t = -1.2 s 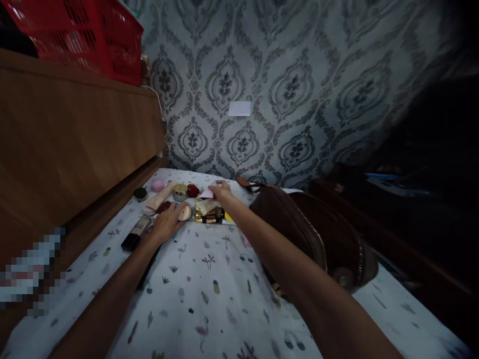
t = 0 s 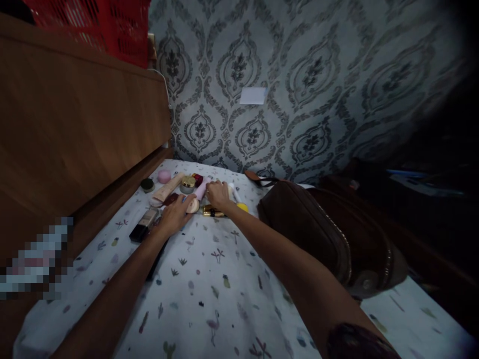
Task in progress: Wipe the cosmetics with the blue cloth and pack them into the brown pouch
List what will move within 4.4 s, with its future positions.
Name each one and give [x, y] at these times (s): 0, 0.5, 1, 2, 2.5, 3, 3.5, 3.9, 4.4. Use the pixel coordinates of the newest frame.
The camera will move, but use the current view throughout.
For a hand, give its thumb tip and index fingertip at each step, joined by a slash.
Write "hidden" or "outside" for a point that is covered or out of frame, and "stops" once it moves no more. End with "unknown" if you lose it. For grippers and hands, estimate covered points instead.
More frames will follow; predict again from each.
blue cloth: hidden hidden hidden [167, 210] [147, 252] [167, 237] [183, 224] [193, 233] [215, 243]
beige bottle with navy cap: [192, 205] [193, 204] [192, 198] [191, 200] [191, 200] [191, 200] [197, 214] [208, 234] [233, 243]
small white and lilac tube: hidden hidden hidden [214, 193] [236, 195] [240, 197] stops
left hand: [190, 213]/[194, 197] [190, 213]/[193, 194] [187, 208]/[192, 194] [165, 213]/[172, 212] [160, 232]/[171, 230] [182, 198]/[187, 191] [185, 209]/[194, 203] [201, 216]/[202, 211] [225, 242]/[220, 237]
right hand: [207, 191]/[206, 190] [245, 237]/[240, 224] [249, 228]/[241, 221] [221, 207]/[211, 204] [237, 196]/[233, 194] [202, 218]/[195, 215] [203, 214]/[200, 207] [201, 234]/[206, 218] [224, 249]/[233, 227]

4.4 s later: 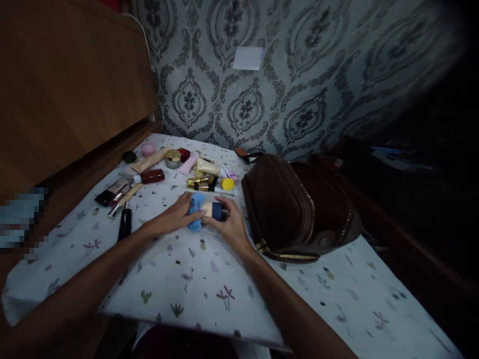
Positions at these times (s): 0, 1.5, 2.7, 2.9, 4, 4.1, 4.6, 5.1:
left hand: [204, 209]/[201, 206] [200, 208]/[203, 199] [208, 220]/[211, 202] [209, 217]/[210, 203] [206, 199]/[193, 220] [205, 199]/[195, 219] [209, 210]/[207, 208] [213, 220]/[212, 208]
right hand: [204, 217]/[214, 197] [204, 219]/[212, 199] [203, 223]/[208, 205] [204, 223]/[207, 204] [201, 224]/[205, 201] [199, 225]/[206, 200] [210, 212]/[209, 208] [215, 205]/[211, 212]

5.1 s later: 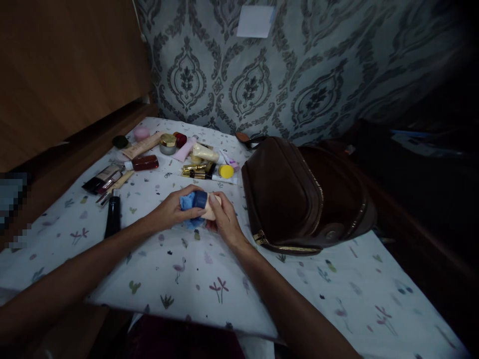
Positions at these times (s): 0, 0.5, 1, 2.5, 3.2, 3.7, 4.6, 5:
blue cloth: [189, 207] [185, 189] [199, 206] [200, 195] [182, 200] [183, 219] [188, 203] [179, 216]
beige bottle with navy cap: [204, 203] [202, 201] [212, 199] [213, 201] [201, 204] [204, 203] [206, 197] [214, 195]
left hand: [206, 210]/[206, 196] [201, 199]/[198, 177] [209, 218]/[209, 182] [203, 209]/[216, 189] [198, 190]/[202, 196] [200, 191]/[198, 195] [206, 204]/[205, 191] [180, 210]/[188, 206]
right hand: [209, 193]/[205, 201] [205, 201]/[208, 199] [206, 198]/[208, 191] [210, 196]/[216, 193] [194, 214]/[200, 193] [201, 210]/[199, 192] [207, 199]/[209, 188] [213, 195]/[219, 183]

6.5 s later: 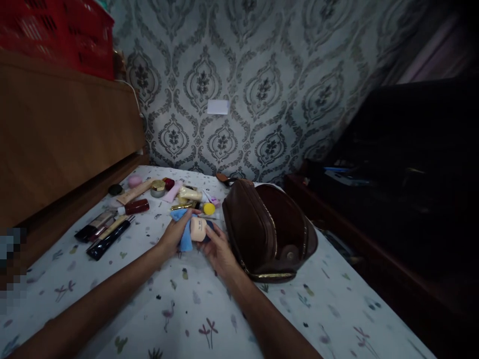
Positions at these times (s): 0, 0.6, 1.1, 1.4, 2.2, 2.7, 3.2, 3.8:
blue cloth: [184, 229] [207, 245] [251, 247] [253, 242] [250, 249] stops
beige bottle with navy cap: [201, 229] [214, 219] [292, 206] [316, 205] [267, 210] hidden hidden hidden
left hand: [197, 209]/[199, 213] [210, 219]/[213, 232] [269, 237]/[273, 226] [267, 242]/[274, 231] [261, 242]/[273, 231] stops
right hand: [206, 226]/[203, 221] [213, 233]/[217, 208] [285, 215]/[299, 193] [313, 209]/[323, 196] [265, 222]/[267, 206] [248, 212]/[250, 210] [252, 221]/[248, 214] [248, 213]/[253, 209]

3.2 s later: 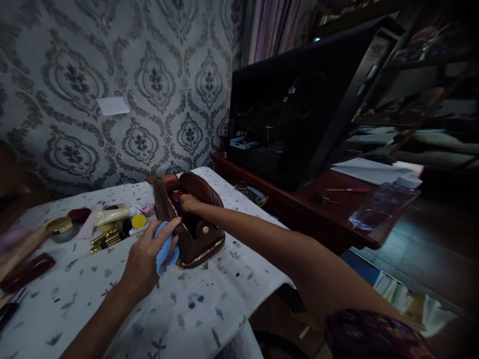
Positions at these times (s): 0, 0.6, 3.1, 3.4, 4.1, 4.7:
blue cloth: [165, 247] [165, 248] [165, 245] [165, 245] [132, 267] [119, 271]
left hand: [173, 236]/[181, 219] [174, 237]/[180, 219] [174, 236]/[180, 217] [173, 236]/[180, 216] [130, 257]/[143, 243] [115, 271]/[125, 258]
right hand: [181, 212]/[178, 207] [174, 207]/[180, 201] [169, 185]/[173, 183] unknown

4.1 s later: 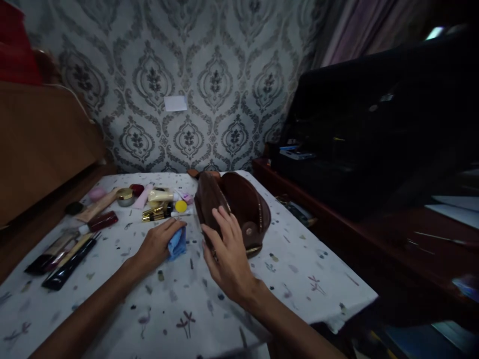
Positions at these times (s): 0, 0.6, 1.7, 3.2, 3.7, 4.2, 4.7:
blue cloth: [177, 242] [163, 242] [127, 193] [126, 210] [123, 215] [139, 234] [153, 232]
round jar with gold lid: [125, 196] [125, 196] hidden [133, 219] [133, 222] [148, 231] [164, 240]
left hand: [176, 234]/[188, 226] [160, 241]/[168, 234] [121, 198]/[121, 186] [129, 202]/[126, 202] [131, 207]/[125, 207] [150, 233]/[150, 222] [154, 225]/[151, 241]
right hand: [208, 241]/[199, 225] [163, 236]/[161, 227] [163, 239]/[159, 236] [161, 240]/[159, 241] [162, 241]/[158, 239] [151, 252]/[154, 237] [151, 253]/[161, 231]

